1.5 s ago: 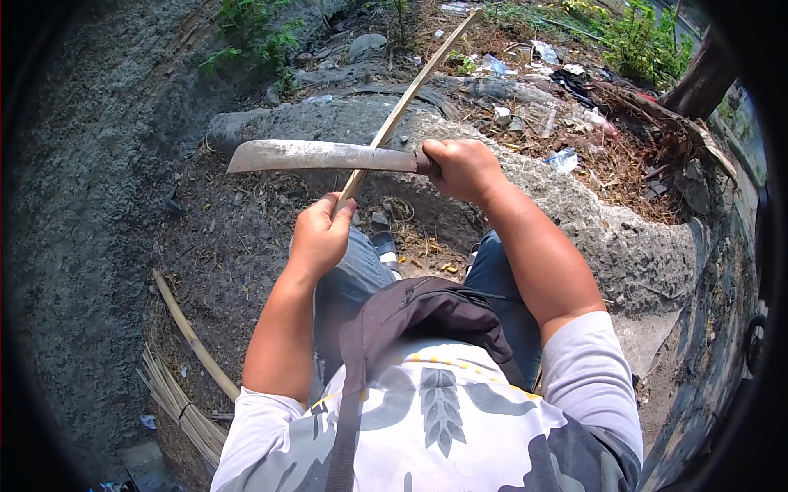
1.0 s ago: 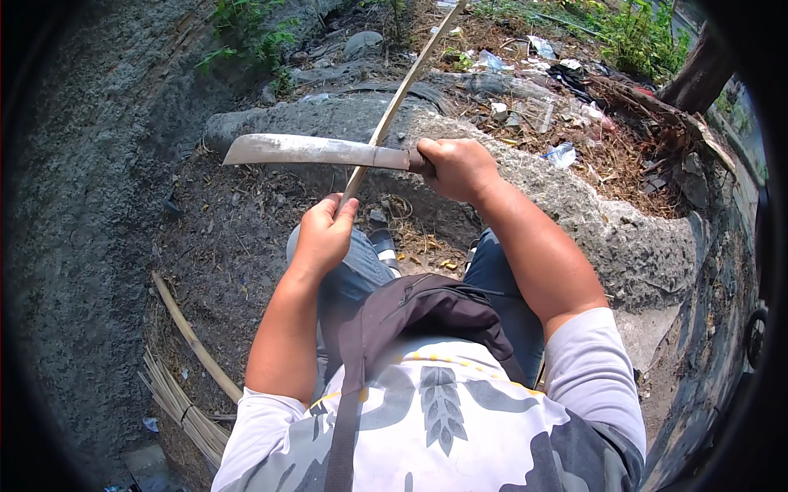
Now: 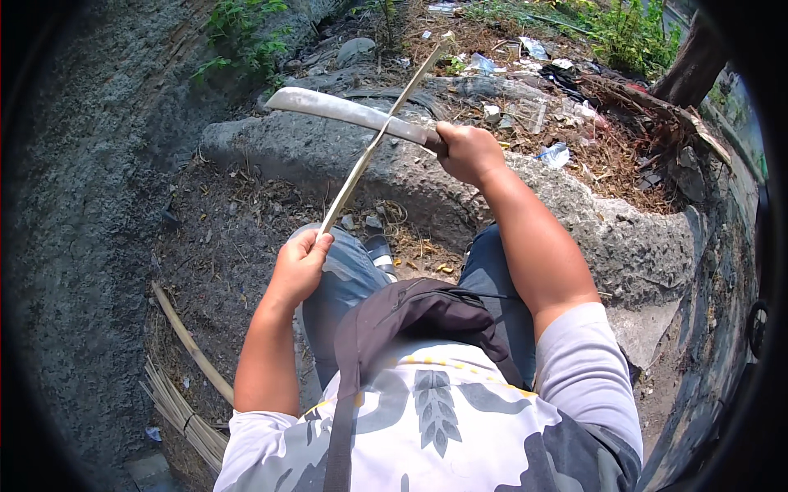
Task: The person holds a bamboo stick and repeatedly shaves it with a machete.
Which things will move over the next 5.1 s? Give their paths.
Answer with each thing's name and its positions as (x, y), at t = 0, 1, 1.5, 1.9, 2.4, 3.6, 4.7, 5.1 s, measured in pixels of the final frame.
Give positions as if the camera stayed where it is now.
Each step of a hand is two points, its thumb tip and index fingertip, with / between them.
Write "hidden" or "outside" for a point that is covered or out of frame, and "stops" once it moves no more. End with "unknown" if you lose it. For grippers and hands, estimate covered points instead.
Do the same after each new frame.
machete with wooden handle: (372, 119) (378, 111) (388, 104) (381, 117) (361, 165) (413, 102) (374, 159) (367, 154)
thin bamboo stick: (371, 150) (341, 174) (343, 172) (345, 175) (343, 181) (345, 185) (333, 188) (336, 185)
left hand: (329, 234)/(332, 247) (290, 272)/(295, 276) (293, 272)/(298, 275) (285, 279)/(291, 280) (286, 278)/(291, 278) (276, 274)/(276, 287) (272, 281)/(273, 290) (277, 276)/(277, 285)
right hand: (439, 151)/(441, 142) (448, 146)/(449, 141) (444, 157)/(442, 145) (453, 154)/(451, 145) (439, 170)/(436, 161) (463, 146)/(462, 138) (452, 167)/(445, 160) (441, 180)/(432, 171)

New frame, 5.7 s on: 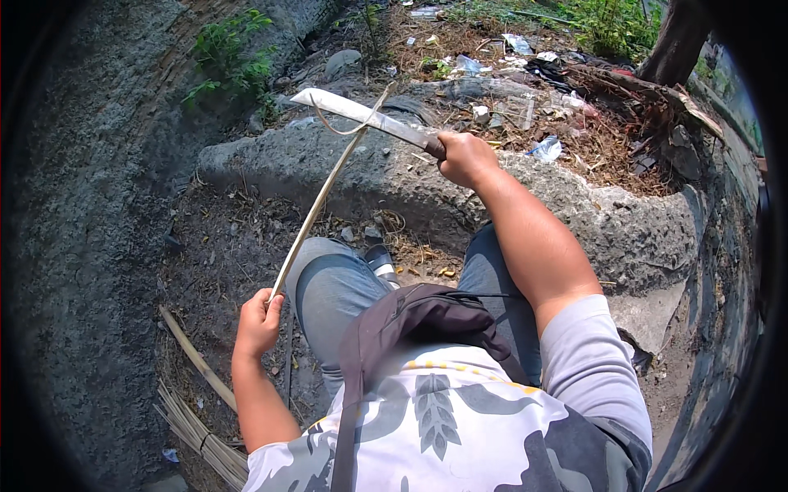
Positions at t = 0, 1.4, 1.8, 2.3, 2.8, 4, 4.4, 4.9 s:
machete with wooden handle: (382, 122) (443, 57) (427, 65) (396, 77) (403, 98) (360, 132) (343, 176) (387, 119)
thin bamboo stick: (321, 197) (273, 86) (255, 126) (294, 164) (339, 207) (357, 157) (355, 161) (353, 176)
left hand: (281, 296)/(281, 299) (273, 184)/(282, 178) (327, 143)/(332, 133) (339, 172)/(342, 172) (259, 281)/(221, 233) (313, 245)/(299, 262) (312, 247)/(299, 265) (309, 261)/(297, 275)
right hand: (448, 158)/(443, 150) (425, 128)/(439, 133) (410, 139)/(414, 136) (403, 165)/(413, 157) (428, 173)/(433, 163) (437, 158)/(437, 150) (424, 178)/(423, 170) (450, 162)/(445, 153)

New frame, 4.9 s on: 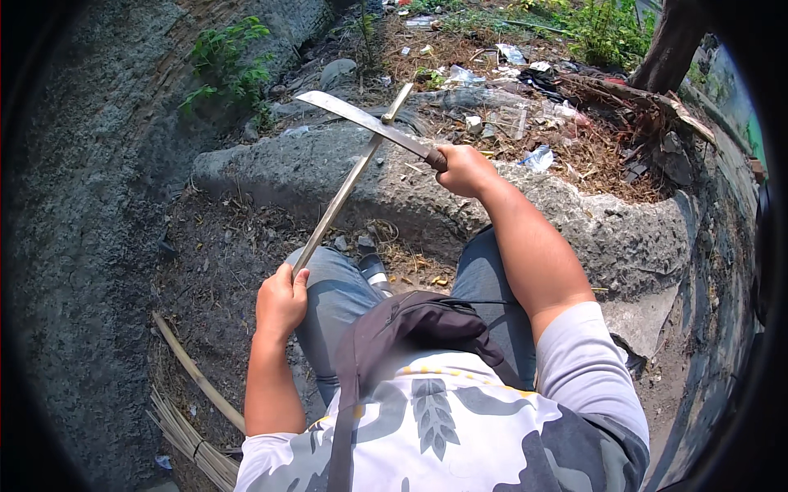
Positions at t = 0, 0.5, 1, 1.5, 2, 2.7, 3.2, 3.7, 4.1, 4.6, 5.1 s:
machete with wooden handle: (383, 129) (372, 123) (360, 159) (382, 133) (386, 135) (343, 212) (390, 128) (347, 198) (391, 126) (360, 169) (395, 129)
right hand: (444, 172)/(440, 163) (437, 167)/(434, 158) (430, 176)/(428, 169) (437, 184)/(433, 173) (445, 171)/(441, 163) (416, 198)/(409, 192) (437, 180)/(435, 174) (423, 186)/(418, 179) (440, 176)/(440, 168) (434, 177)/(429, 171) (424, 183)/(429, 177)

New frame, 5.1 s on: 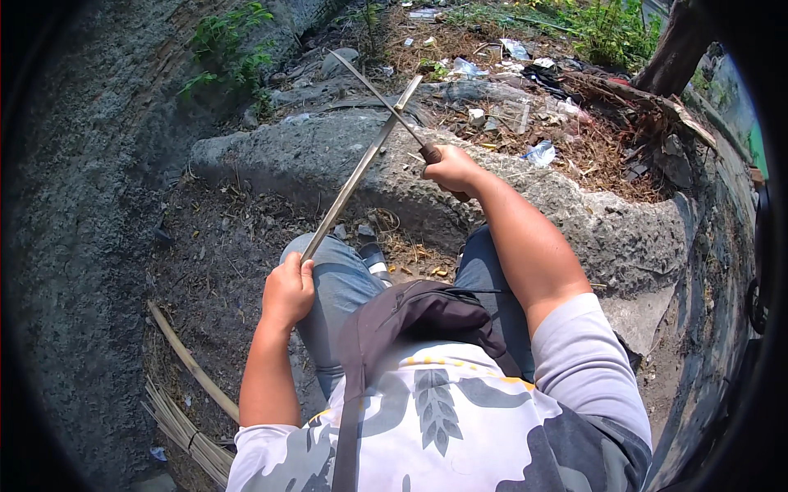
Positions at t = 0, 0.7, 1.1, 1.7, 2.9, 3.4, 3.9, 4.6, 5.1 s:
machete with wooden handle: (399, 118) (400, 123) (404, 117) (397, 114) (378, 124) (382, 120) (374, 111) (354, 143) (405, 94)
thin bamboo stick: (357, 175) (359, 177) (358, 170) (361, 176) (352, 180) (348, 182) (339, 178) (366, 169) (368, 168)
left hand: (309, 260)/(301, 266) (308, 259)/(302, 264) (309, 258)/(303, 264) (310, 260)/(306, 266) (293, 276)/(289, 293) (299, 274)/(289, 282) (293, 285)/(280, 289) (308, 278)/(307, 289) (318, 276)/(316, 290)
right hand: (427, 173)/(433, 167) (457, 158)/(455, 150) (433, 174)/(441, 166) (456, 154)/(452, 146) (447, 159)/(442, 150) (447, 158)/(442, 151) (442, 147)/(443, 140) (428, 155)/(427, 147) (424, 163)/(432, 157)

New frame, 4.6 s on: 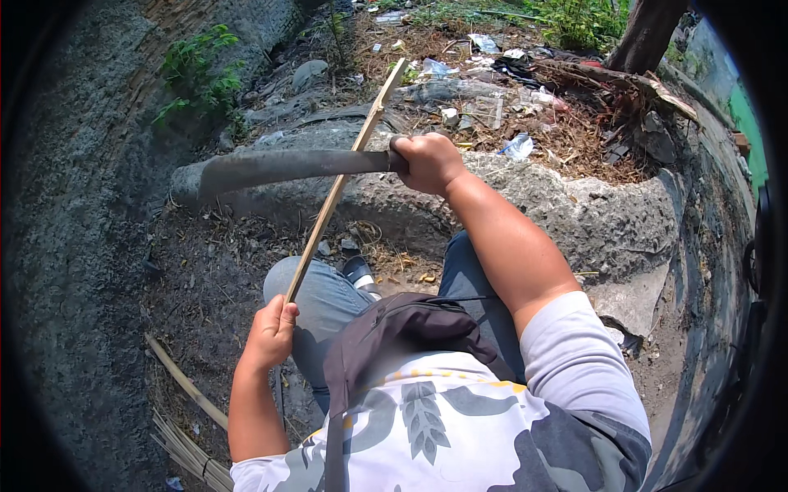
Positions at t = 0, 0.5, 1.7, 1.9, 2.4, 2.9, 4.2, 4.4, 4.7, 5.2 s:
machete with wooden handle: (323, 162) (369, 106) (326, 149) (317, 188) (365, 97) (335, 133) (341, 121) (326, 150) (348, 129) (319, 185)
thin bamboo stick: (337, 187) (339, 186) (339, 180) (337, 187) (341, 182) (330, 182) (314, 173) (324, 162) (351, 162) (346, 159)
left hand: (292, 303)/(293, 314) (302, 300)/(301, 313) (306, 298)/(310, 310) (303, 303)/(306, 315) (309, 305)/(309, 316) (299, 308)/(304, 320) (290, 289)/(287, 294) (295, 265)/(288, 274) (309, 260)/(300, 269) (309, 256)/(301, 265)
right hand: (399, 165)/(397, 157) (395, 174)/(403, 167) (400, 176)/(394, 167) (401, 169)/(399, 161) (409, 164)/(410, 153) (413, 145)/(417, 138) (414, 160)/(408, 148) (407, 169)/(402, 160) (417, 161)/(413, 152) (402, 178)/(393, 170)

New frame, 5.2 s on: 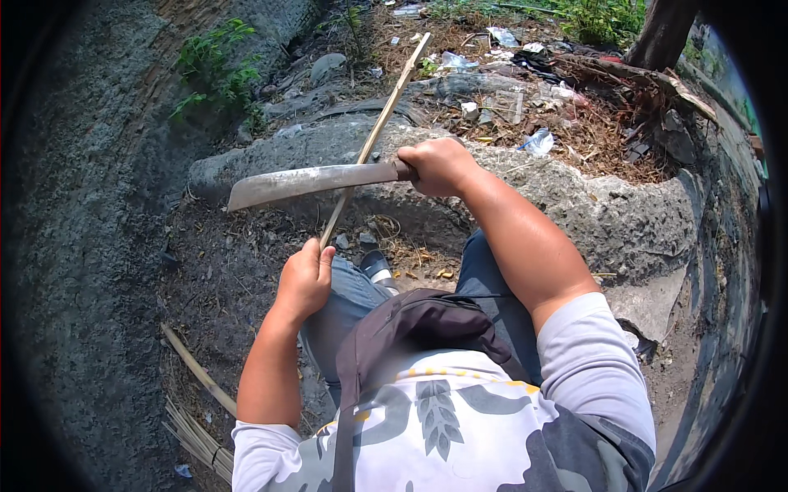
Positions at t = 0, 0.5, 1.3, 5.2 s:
machete with wooden handle: (339, 177) (339, 165) (386, 109) (389, 62)
thin bamboo stick: (366, 151) (366, 158) (352, 186) (373, 182)
left hand: (327, 249)/(318, 258) (327, 258)/(319, 267) (303, 292)/(298, 298) (181, 340)/(152, 251)
right hand: (423, 172)/(413, 163) (425, 176)/(415, 167) (450, 151)/(444, 143) (375, 162)/(375, 149)

